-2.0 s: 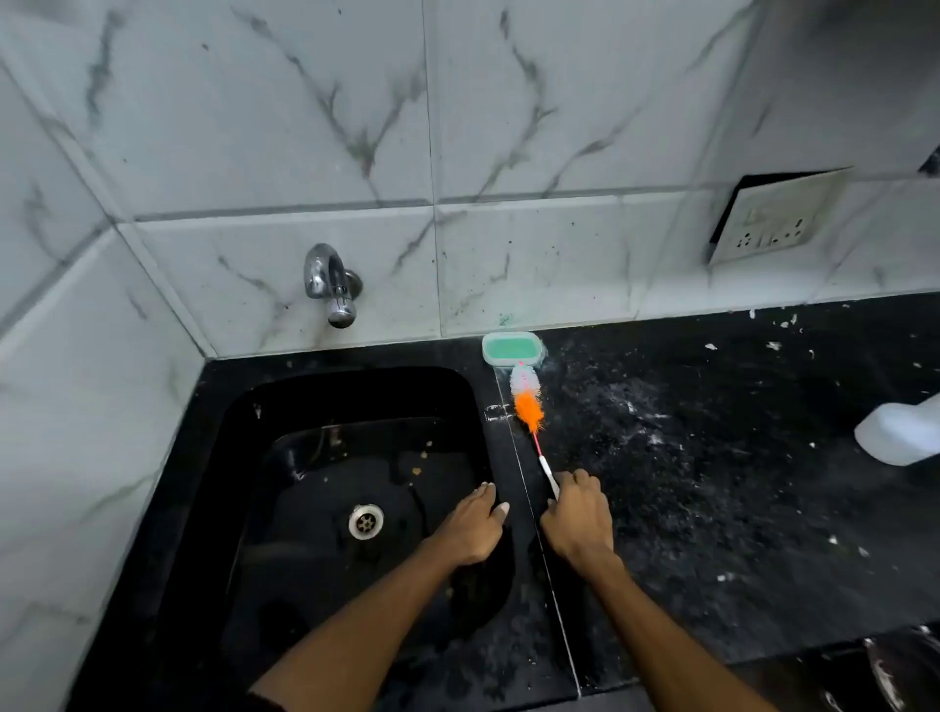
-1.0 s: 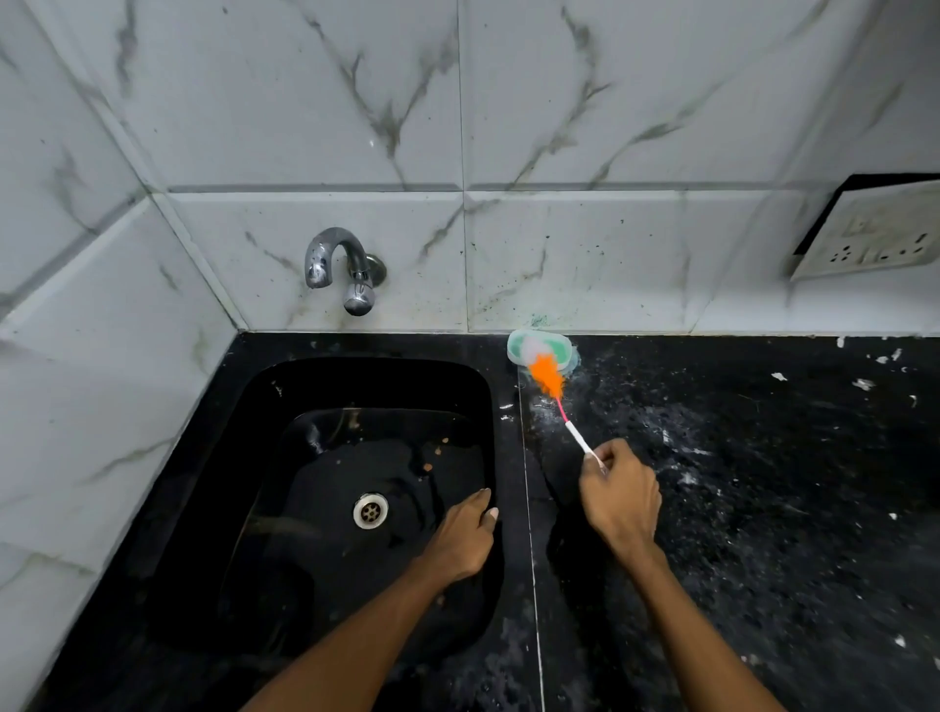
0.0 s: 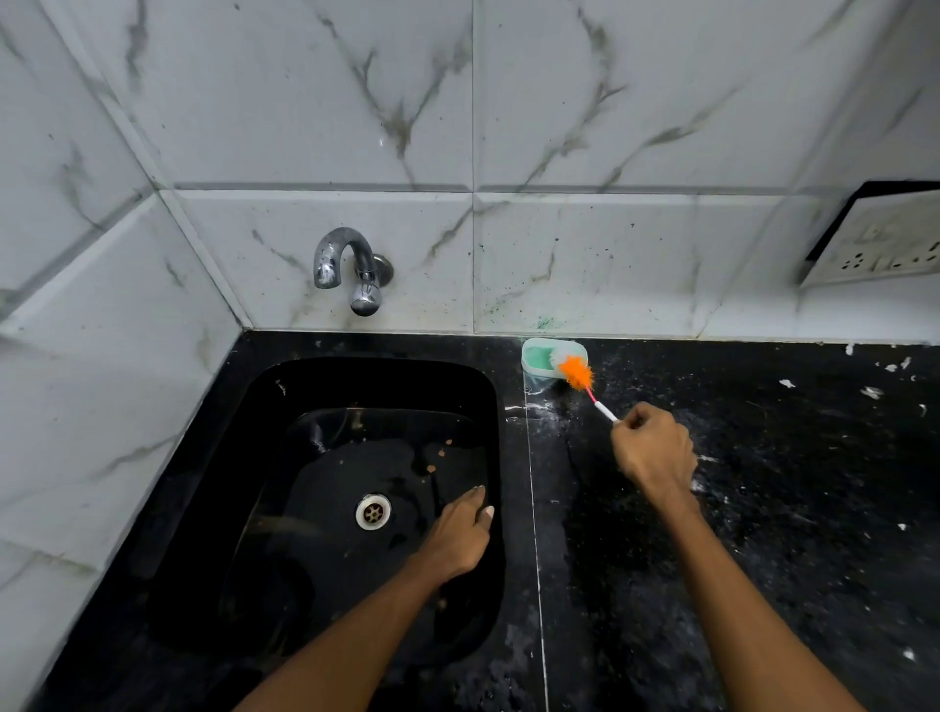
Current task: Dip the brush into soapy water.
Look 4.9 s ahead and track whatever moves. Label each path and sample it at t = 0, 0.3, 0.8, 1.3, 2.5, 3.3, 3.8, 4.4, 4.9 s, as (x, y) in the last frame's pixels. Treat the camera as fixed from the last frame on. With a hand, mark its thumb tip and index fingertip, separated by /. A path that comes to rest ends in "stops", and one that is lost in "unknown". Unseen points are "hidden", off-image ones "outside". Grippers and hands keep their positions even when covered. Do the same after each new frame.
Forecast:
orange and white bottle brush: (593, 398) (573, 400) (578, 398) (581, 379) (612, 368) (615, 376) (612, 363) (614, 365) (621, 371)
left hand: (487, 506)/(478, 482) (492, 507)/(484, 482) (497, 509)/(491, 486) (503, 511)/(497, 488) stops
right hand: (628, 429)/(620, 432) (604, 432)/(600, 434) (598, 428)/(593, 428) (616, 391)/(622, 392) (665, 369)/(665, 372) (662, 376)/(667, 386) (655, 384)/(660, 386) (656, 378)/(662, 392) (665, 381)/(672, 397)

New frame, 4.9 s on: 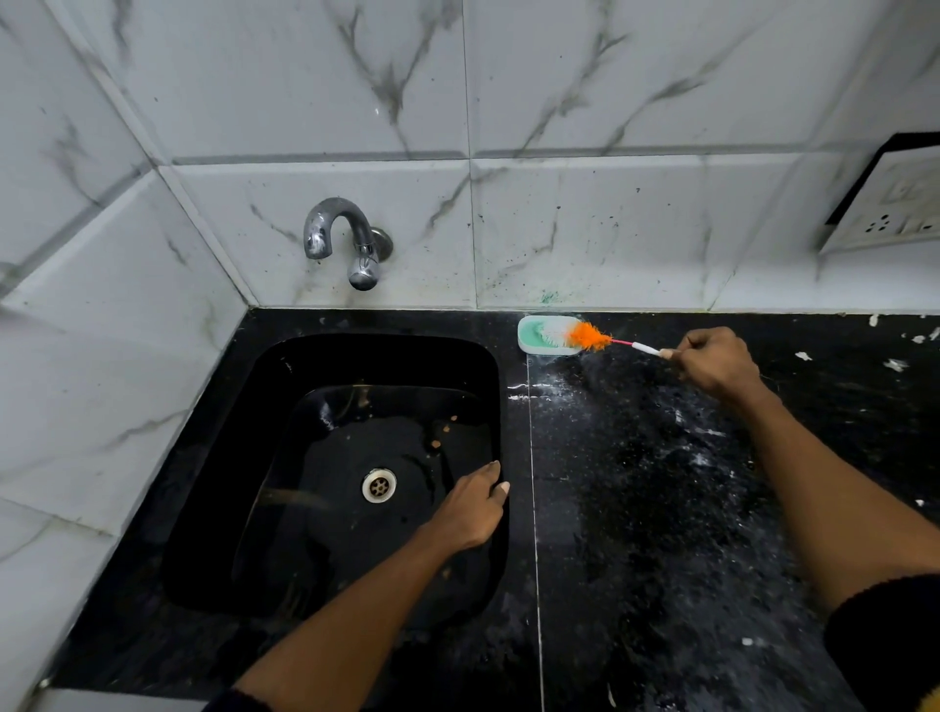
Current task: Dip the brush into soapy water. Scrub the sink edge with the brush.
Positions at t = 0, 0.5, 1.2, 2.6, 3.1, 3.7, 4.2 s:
orange and white bottle brush: (623, 342) (622, 336) (618, 346) (525, 359) (319, 437) (232, 473) (272, 454)
left hand: (506, 482)/(501, 462) (507, 483)/(502, 463) (508, 483)/(502, 462) (474, 470)/(469, 451) (287, 546)/(281, 516) (236, 559)/(239, 524) (228, 552)/(221, 527)
right hand: (669, 352)/(675, 368) (665, 340)/(671, 363) (643, 364)/(654, 364) (556, 380)/(556, 380) (340, 465)/(345, 476) (255, 508)/(249, 534) (306, 476)/(313, 481)

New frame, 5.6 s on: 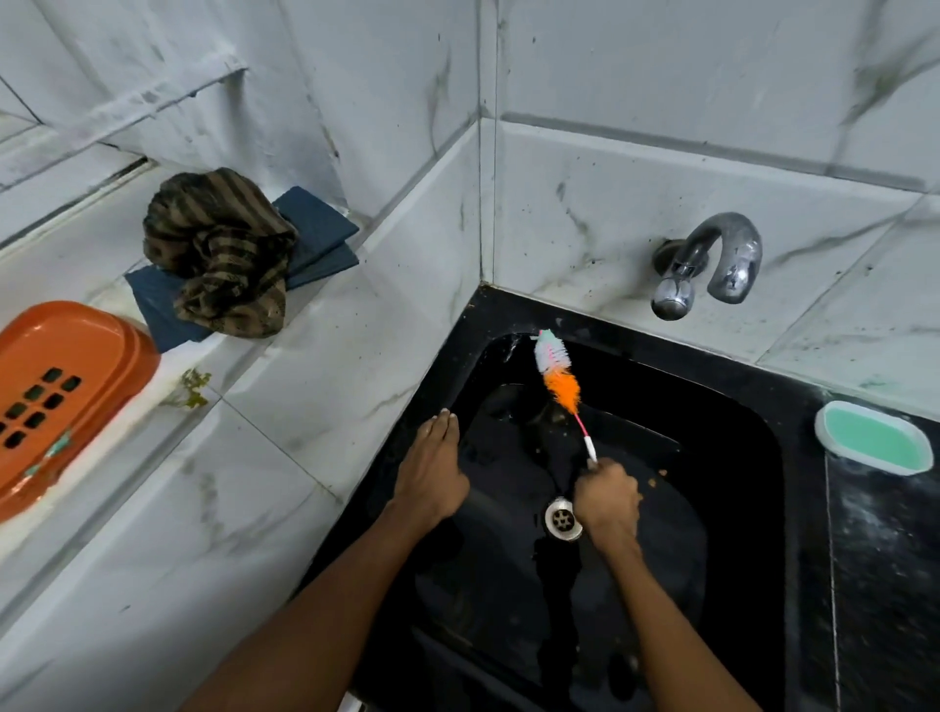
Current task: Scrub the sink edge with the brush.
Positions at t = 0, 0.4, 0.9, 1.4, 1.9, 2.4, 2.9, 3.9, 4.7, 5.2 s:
orange and white bottle brush: (582, 427) (562, 419) (575, 431) (619, 438) (630, 445) (638, 461) (616, 460) (681, 464) (637, 446) (743, 488)
left hand: (448, 464)/(449, 407) (450, 462)/(451, 408) (446, 463)/(450, 411) (446, 461)/(452, 411) (455, 455)/(455, 409) (452, 457)/(454, 410) (462, 462)/(457, 412) (571, 609)/(563, 555) (559, 648)/(565, 626) (570, 653)/(564, 597)
right hand: (593, 473)/(590, 472) (570, 466)/(567, 463) (577, 474)/(575, 475) (625, 485)/(622, 487) (618, 486)/(619, 487) (629, 507)/(638, 508) (629, 503)/(631, 506) (673, 514)/(677, 513) (644, 492)/(646, 490) (746, 539)/(758, 539)

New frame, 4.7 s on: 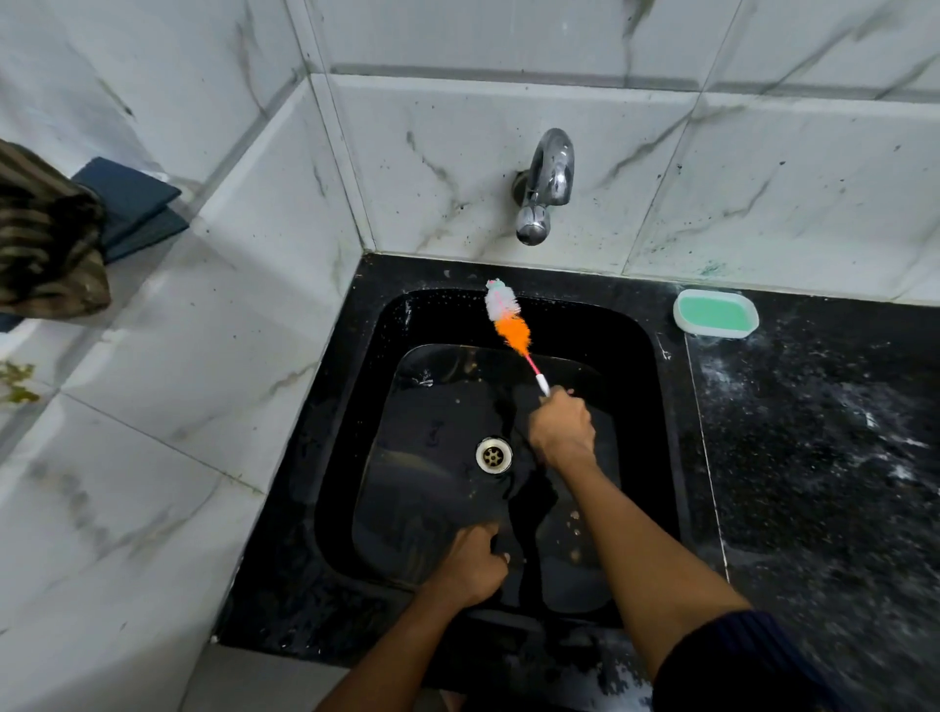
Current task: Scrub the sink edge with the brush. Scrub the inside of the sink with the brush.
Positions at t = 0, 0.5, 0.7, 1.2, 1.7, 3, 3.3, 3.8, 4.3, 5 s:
orange and white bottle brush: (533, 366) (621, 377) (647, 380) (606, 376) (702, 318) (614, 395) (622, 403) (623, 422) (646, 454) (688, 398)
left hand: (502, 559)/(506, 540) (511, 560)/(500, 517) (508, 558)/(502, 518) (508, 556)/(498, 519) (507, 554)/(497, 515) (504, 553)/(493, 514) (504, 553)/(489, 515) (501, 552)/(493, 515) (508, 554)/(496, 513) (505, 556)/(503, 519)
right hand: (545, 404)/(549, 403) (631, 417)/(641, 415) (665, 422)/(674, 417) (624, 399)/(634, 397) (759, 302)/(765, 296) (599, 429)/(601, 437) (603, 432)/(602, 445) (599, 453)/(590, 464) (630, 491)/(616, 492) (735, 421)/(743, 425)

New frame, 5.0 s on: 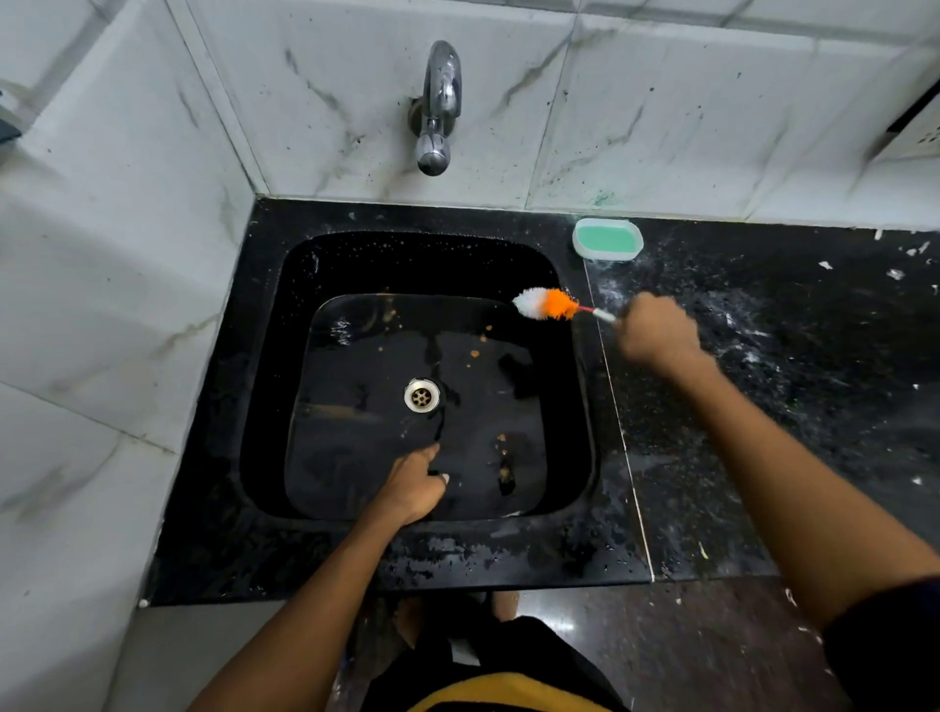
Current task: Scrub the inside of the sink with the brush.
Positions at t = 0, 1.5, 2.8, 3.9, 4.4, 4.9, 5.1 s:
orange and white bottle brush: (586, 310) (620, 274) (633, 323) (600, 496) (671, 464) (585, 483) (635, 450)
left hand: (440, 478)/(435, 448) (449, 477)/(425, 448) (449, 479)/(423, 453) (447, 475)/(435, 453) (429, 475)/(414, 454) (419, 473)/(400, 443) (421, 473)/(405, 442)
right hand: (624, 323)/(631, 327) (629, 276)/(620, 275) (620, 320)/(618, 327) (573, 523)/(561, 523) (636, 451)/(625, 455) (547, 479)/(539, 479) (597, 457)/(590, 460)

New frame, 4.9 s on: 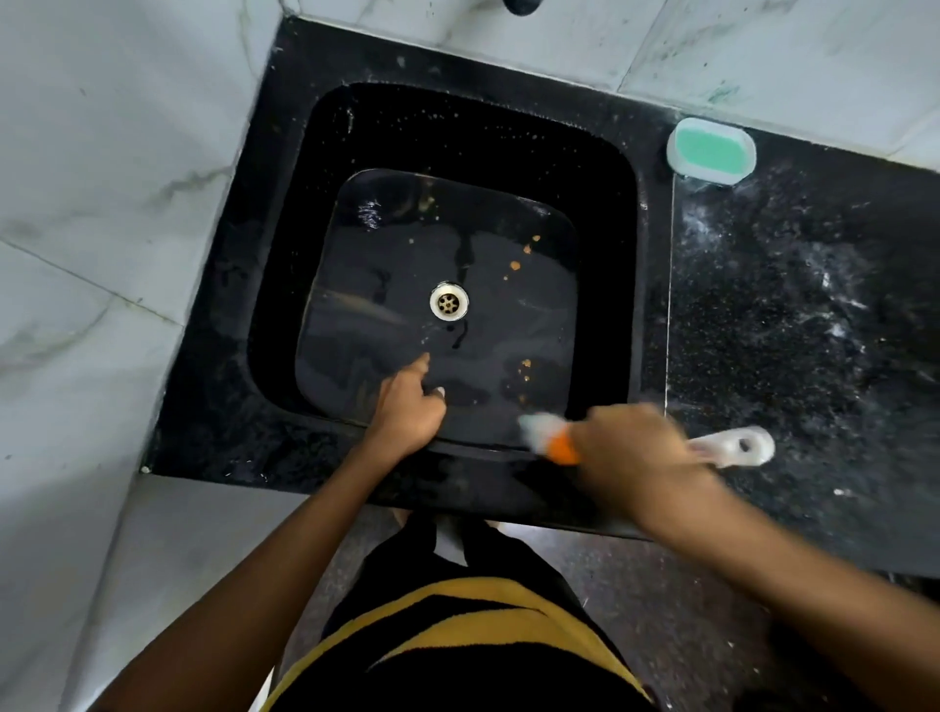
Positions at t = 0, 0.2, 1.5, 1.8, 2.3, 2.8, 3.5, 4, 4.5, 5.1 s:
orange and white bottle brush: (624, 443) (694, 422) (398, 351) (389, 311) (393, 220) (395, 226) (383, 311) (370, 377) (395, 386) (451, 384)
left hand: (438, 390)/(421, 354) (440, 391)/(426, 354) (295, 419)/(246, 394) (297, 414)/(245, 389) (295, 415)/(251, 380) (298, 397)/(247, 353) (294, 404)/(244, 355) (254, 421)/(230, 374) (273, 423)/(249, 388) (284, 413)/(255, 382)
right hand: (583, 432)/(571, 426) (648, 420)/(636, 419) (422, 376)/(389, 359) (389, 322)/(378, 315) (401, 237)/(402, 246) (409, 239)/(404, 247) (388, 327)/(392, 325) (378, 379)/(375, 396) (399, 393)/(405, 409) (429, 392)/(427, 391)

